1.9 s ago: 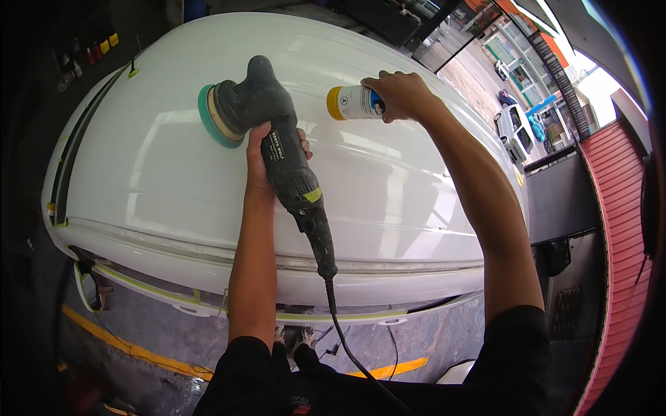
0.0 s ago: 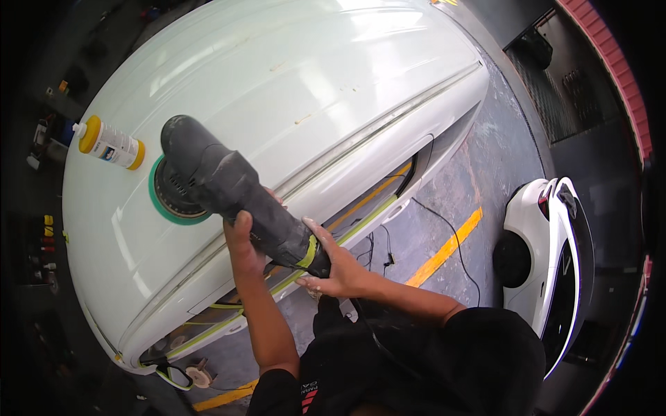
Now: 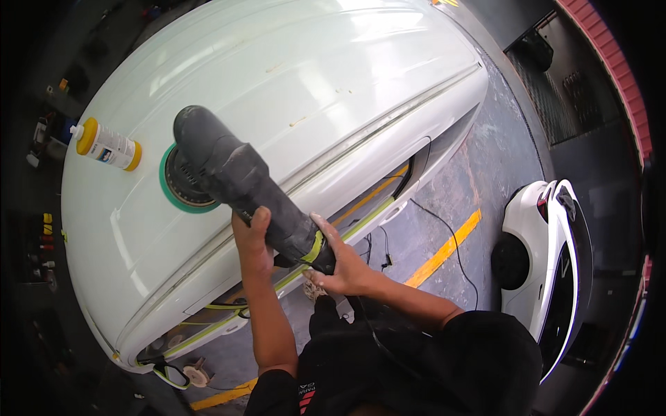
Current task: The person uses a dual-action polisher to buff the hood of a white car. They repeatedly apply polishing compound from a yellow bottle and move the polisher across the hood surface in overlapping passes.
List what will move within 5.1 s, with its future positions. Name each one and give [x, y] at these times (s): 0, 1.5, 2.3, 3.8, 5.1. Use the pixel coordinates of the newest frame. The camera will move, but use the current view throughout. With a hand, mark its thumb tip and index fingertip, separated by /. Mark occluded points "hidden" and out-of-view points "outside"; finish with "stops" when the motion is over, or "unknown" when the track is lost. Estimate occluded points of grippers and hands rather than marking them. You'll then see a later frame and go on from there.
black dual-action polisher with green pad: [248, 187] [350, 98] [207, 226] [293, 147] [421, 65]
left hand: [262, 210]/[258, 180] [375, 107]/[352, 107] [227, 227]/[232, 220] [309, 145]/[304, 146] [310, 184]/[293, 166]
right hand: [307, 274]/[315, 213] [376, 174]/[387, 129] [292, 280]/[256, 244] [309, 222]/[314, 176] [419, 119]/[438, 89]

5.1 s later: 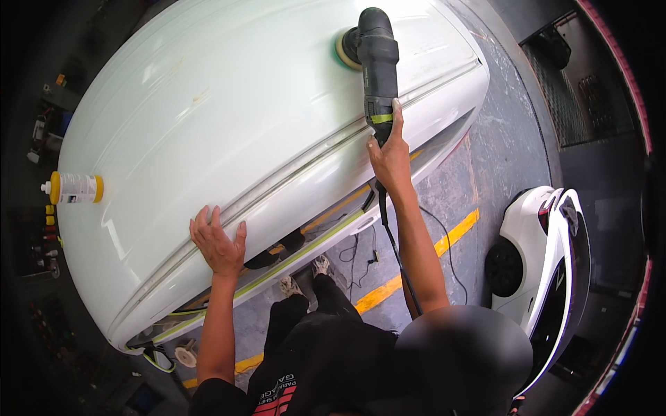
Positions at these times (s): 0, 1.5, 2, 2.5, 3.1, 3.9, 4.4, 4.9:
black dual-action polisher with green pad: [379, 71] [418, 75] [348, 151] [332, 174] [352, 157] [353, 135] [244, 210] [307, 172]
left hand: [239, 221]/[217, 207] [238, 222]/[234, 227] [239, 214]/[234, 216] [212, 245]/[199, 242] [209, 237]/[200, 237] [200, 241]/[203, 249] [173, 229]/[148, 217] [277, 129]/[274, 122]
right hand: [372, 141]/[400, 102] [410, 137]/[439, 104] [355, 228]/[379, 184] [351, 249]/[371, 207] [364, 209]/[389, 161] [382, 204]/[406, 152] [314, 263]/[289, 225] [386, 231]/[366, 184]

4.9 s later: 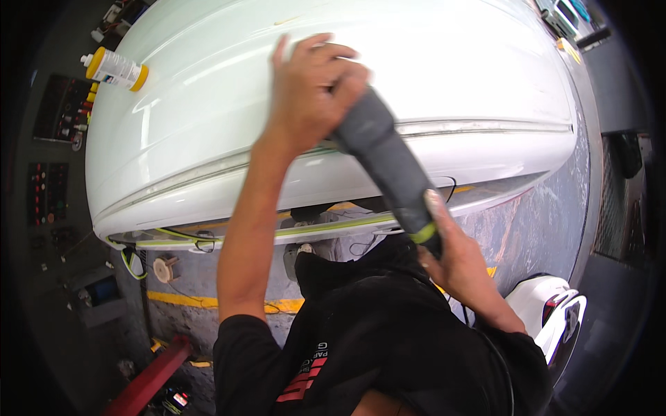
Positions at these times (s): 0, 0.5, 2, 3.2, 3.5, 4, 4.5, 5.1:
black dual-action polisher with green pad: [375, 144] [293, 156] [552, 157] [560, 139] [560, 144] [581, 138] [581, 146] [584, 167]
left hand: [363, 80]/[361, 73] [254, 102]/[260, 83] [564, 116]/[558, 113] [563, 90]/[558, 91] [559, 91]/[553, 90] [586, 104]/[586, 105] [588, 109]/[584, 113] [597, 138]/[596, 138]
right hand: [424, 253]/[432, 191] [357, 246]/[349, 173] [553, 227]/[549, 210] [563, 196]/[562, 177] [548, 214]/[565, 186] [585, 180]/[589, 175] [580, 189]/[583, 181] [585, 202]/[587, 199]

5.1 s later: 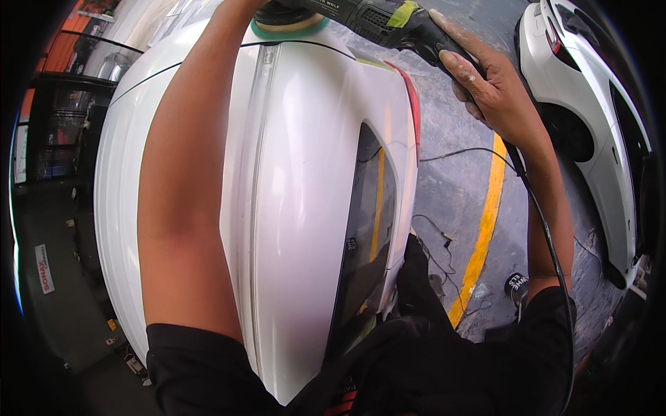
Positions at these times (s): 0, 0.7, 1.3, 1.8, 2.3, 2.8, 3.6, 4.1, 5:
black dual-action polisher with green pad: [354, 12] [410, 71] [301, 23] [283, 36] [273, 113] [272, 40] [265, 21] [266, 35] [234, 33]
left hand: outside [397, 4]/[375, 8] outside outside [195, 60]/[203, 52] [200, 19]/[210, 12] [186, 4]/outside [179, 16]/[185, 4] [158, 18]/[165, 4]
right hand: [443, 61]/[434, 30] [469, 151]/[464, 121] [406, 42]/[392, 10] [362, 51]/[354, 16] [396, 201]/[374, 132] [397, 91]/[374, 39] [369, 32]/[355, 2] [378, 57]/[363, 21] [352, 37]/[332, 16]

